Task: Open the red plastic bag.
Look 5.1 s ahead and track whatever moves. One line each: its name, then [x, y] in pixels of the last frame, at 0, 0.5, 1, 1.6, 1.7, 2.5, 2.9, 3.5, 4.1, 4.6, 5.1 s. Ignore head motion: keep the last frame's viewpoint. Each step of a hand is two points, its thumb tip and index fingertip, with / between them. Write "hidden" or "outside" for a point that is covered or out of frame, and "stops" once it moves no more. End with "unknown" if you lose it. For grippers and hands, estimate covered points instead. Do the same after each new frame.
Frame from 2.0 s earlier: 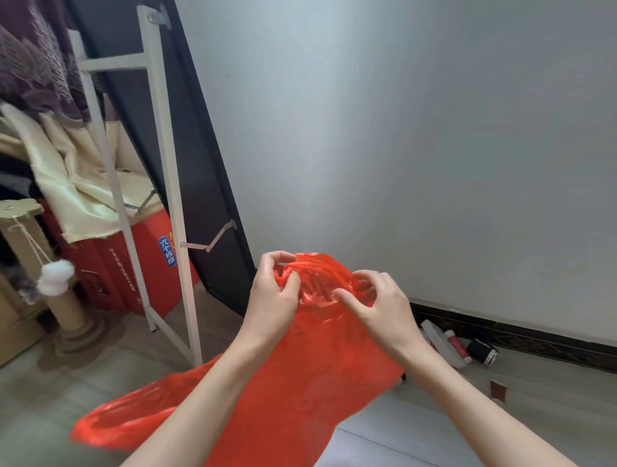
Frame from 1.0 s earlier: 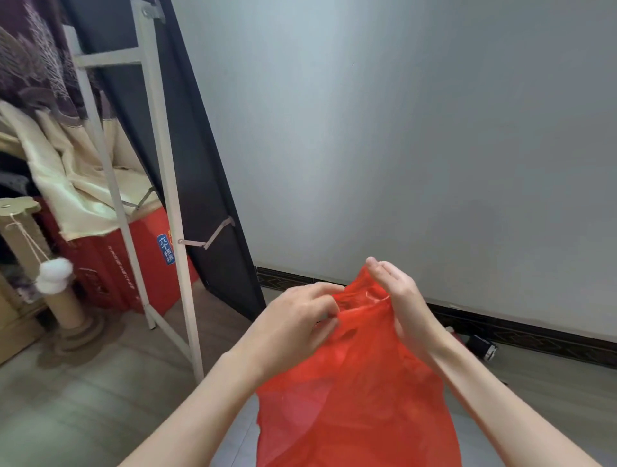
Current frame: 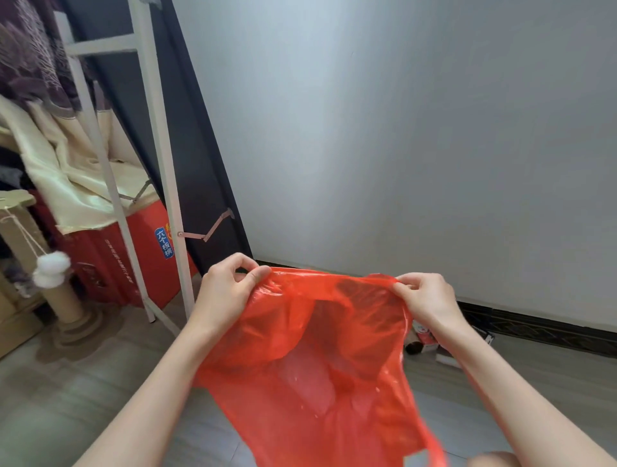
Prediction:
red plastic bag: [318, 366] [340, 366] [315, 385] [321, 377] [334, 357] [343, 377] [325, 367] [337, 361] [335, 376] [303, 348] [320, 362]
left hand: [269, 265]/[263, 274] [319, 289]/[307, 256] [314, 295]/[307, 295] [298, 282]/[309, 276] [306, 280]/[313, 281] [348, 314]/[346, 265] [320, 265]/[315, 265] [271, 260]/[275, 266] [309, 281]/[314, 278] [249, 266]/[257, 261] [257, 256]/[259, 265]
right hand: [388, 282]/[382, 287] [374, 275]/[358, 280] [382, 305]/[374, 275] [336, 306]/[359, 281] [350, 297]/[370, 263] [366, 266]/[365, 271] [364, 265]/[364, 256] [375, 268]/[370, 275] [354, 277]/[355, 271] [386, 289]/[383, 296] [342, 291]/[373, 262]

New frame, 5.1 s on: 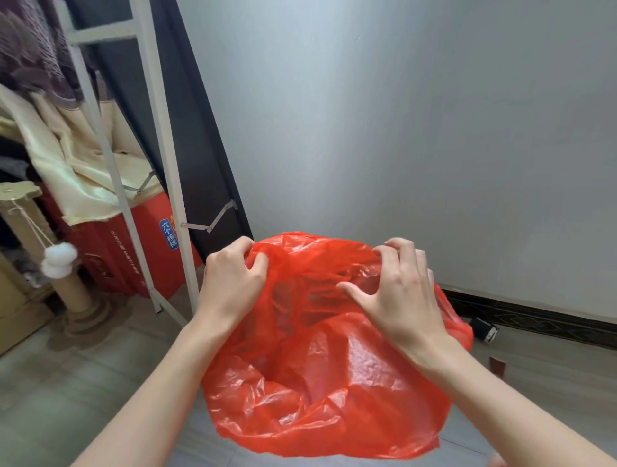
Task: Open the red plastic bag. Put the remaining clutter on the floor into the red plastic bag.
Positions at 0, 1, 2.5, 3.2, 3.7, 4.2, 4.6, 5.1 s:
red plastic bag: [323, 351] [315, 351] [317, 430] stops
maroon instant noodle packet: hidden hidden [335, 316] [335, 316] [336, 317] [339, 300] [349, 314] [308, 373]
small pale pink box: hidden hidden [393, 345] [393, 345] [389, 345] [375, 325] [369, 356] [338, 382]
left hand: [259, 246]/[262, 255] [241, 268]/[248, 263] [331, 443]/[332, 394] [328, 321]/[325, 299] [339, 330]/[333, 307] [331, 300]/[327, 300] [335, 314]/[328, 315] [302, 395]/[305, 390]
right hand: [345, 282]/[376, 253] [374, 297]/[371, 301] [338, 351]/[339, 340] [398, 341]/[405, 340] [388, 343]/[396, 344] [375, 323]/[376, 322] [366, 348]/[366, 348] [340, 376]/[339, 374]

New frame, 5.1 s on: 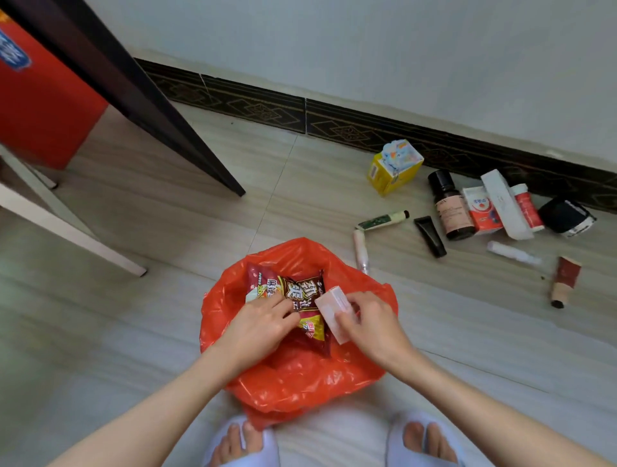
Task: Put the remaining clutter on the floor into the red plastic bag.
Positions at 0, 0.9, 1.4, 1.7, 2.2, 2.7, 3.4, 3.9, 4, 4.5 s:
red plastic bag: [297, 337] [297, 337] [297, 337] [297, 337] [297, 337] [297, 337] [297, 337] [297, 337] [297, 337] [298, 355]
maroon instant noodle packet: [289, 300] [286, 317] stops
small pale pink box: [336, 314] [340, 330] stops
pale green cream tube: [383, 221] [386, 221] [371, 214] [323, 259] [302, 351] [296, 358] stops
black cosmetic tube: [430, 236] [430, 236] [416, 236] [374, 300] [327, 362] [316, 370] stops
slim white and pink bottle: [362, 249] [362, 249] [362, 249] [362, 249] [362, 249] [362, 249] [371, 247] [301, 286] [292, 316] [256, 330]
brown bottle with pink label: [451, 205] [451, 205] [451, 205] [451, 205] [451, 205] [451, 205] [443, 217] [354, 286] [334, 311] [304, 338]
left hand: [279, 333]/[283, 333] [370, 238]/[364, 215] [363, 210]/[356, 210] [328, 233]/[323, 238] [320, 323]/[318, 321] [365, 256]/[390, 238] [355, 250]/[362, 241] [297, 301]/[283, 297] [295, 318]/[272, 326] [246, 273]/[246, 273]
right hand: [340, 307]/[339, 298] [431, 254]/[443, 242] [418, 244]/[415, 244] [382, 301]/[378, 286] [348, 331]/[335, 324] [460, 228]/[475, 213] [441, 236]/[459, 227] [360, 314]/[362, 294] [343, 339]/[342, 307] [320, 358]/[312, 319]

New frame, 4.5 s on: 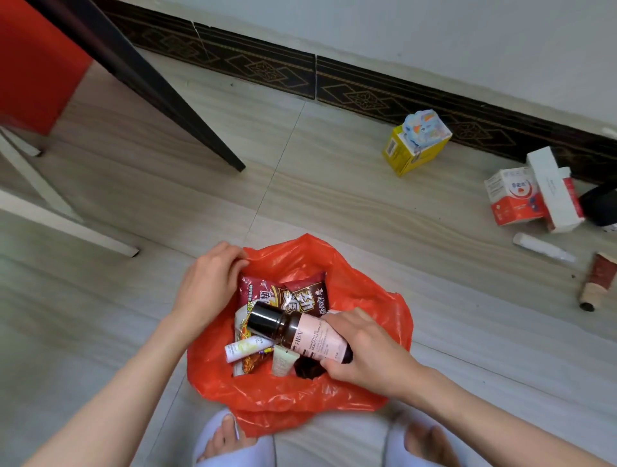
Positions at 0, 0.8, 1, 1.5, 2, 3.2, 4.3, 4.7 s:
red plastic bag: [299, 337] [294, 330] [293, 325] stops
brown bottle with pink label: [304, 333] [277, 320] [282, 314] stops
small blue cartoon packet: [422, 128] [422, 128] [422, 128] [422, 128] [420, 140] [279, 305] hidden hidden
flat white box with orange triangle: [553, 189] [553, 189] [553, 189] [553, 189] [552, 174] [336, 311] [328, 305] [328, 305]
red and white medicine box: [514, 196] [514, 196] [514, 196] [514, 196] [514, 196] [514, 196] [514, 196] [493, 186]
left hand: [242, 260]/[243, 260] [270, 258]/[267, 228] [325, 248]/[326, 216] [428, 156]/[418, 103] [422, 153]/[423, 117] [282, 316]/[276, 312] [426, 162]/[410, 105] [417, 159]/[410, 123]
right hand: [320, 358]/[314, 313] [303, 323]/[294, 306] [358, 277]/[353, 262] [539, 192]/[565, 176] [552, 189]/[571, 187] [345, 309]/[351, 277] [490, 208]/[528, 188] [483, 198]/[511, 182]

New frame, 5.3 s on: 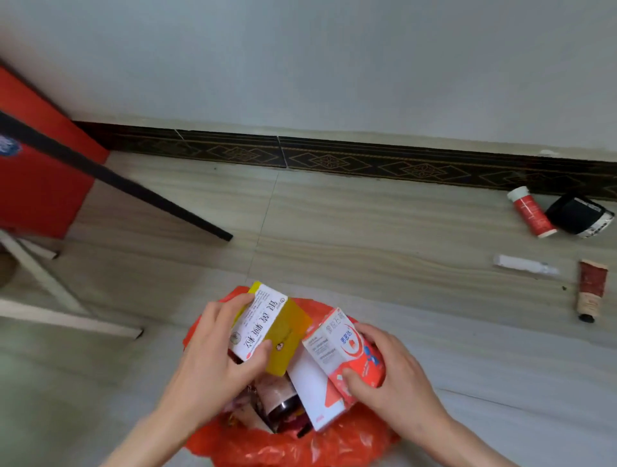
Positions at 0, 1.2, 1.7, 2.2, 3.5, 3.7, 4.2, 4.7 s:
red plastic bag: [294, 395] [293, 385] [305, 381] [369, 289] [409, 248] stops
yellow medicine box: [269, 328] [372, 320] stops
red and white medicine box: [344, 354] [257, 377] [365, 234] stops
slim white spray bottle: [525, 265] [525, 265] [525, 265] [525, 265] [525, 265] [525, 265] [615, 225] [389, 255]
maroon and beige tube: [591, 291] [591, 291] [591, 291] [591, 291] [591, 291] [591, 291] [614, 254] [433, 259]
left hand: [270, 351]/[263, 296] [187, 350]/[186, 346] [238, 332]/[233, 338] [277, 242]/[277, 260] [602, 239]/[614, 212] [527, 276]/[552, 247] [590, 226]/[609, 210] [384, 288]/[392, 260]
right hand: [340, 378]/[342, 325] [274, 379]/[268, 363] [397, 357]/[396, 375] [533, 236]/[520, 249] [612, 292]/outside [579, 295]/[601, 291] [615, 267]/outside [462, 247]/[447, 233]

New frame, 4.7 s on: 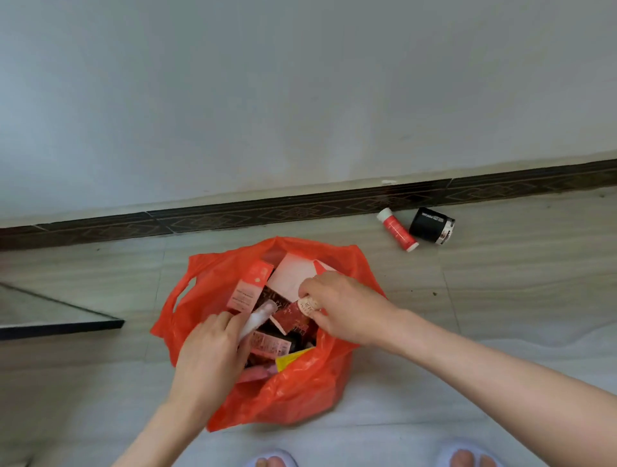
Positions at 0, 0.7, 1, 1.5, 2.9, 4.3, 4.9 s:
red plastic bag: [270, 332] [270, 332] [270, 332] [270, 332] [270, 332] outside [306, 268]
maroon and beige tube: [296, 313] [331, 340] [331, 340] [331, 340] [331, 340] hidden hidden
red tube with white cap: [397, 230] [397, 230] [404, 238] [385, 241] [280, 326] [281, 300] [281, 300]
black canister with silver lid: [432, 226] [432, 226] [428, 225] [440, 232] [306, 319] [313, 295] [313, 295]
left hand: [255, 355]/[259, 324] [374, 219]/[389, 206] [391, 224]/[408, 219] [379, 235]/[382, 225] [263, 335]/[274, 300] [76, 299]/[69, 334] [211, 193]/[215, 210]
right hand: [309, 302]/[298, 288] [436, 221]/[445, 200] [431, 239]/[437, 208] [438, 240]/[453, 214] [313, 311]/[307, 297] [372, 154]/[338, 201] [397, 204]/[387, 157]

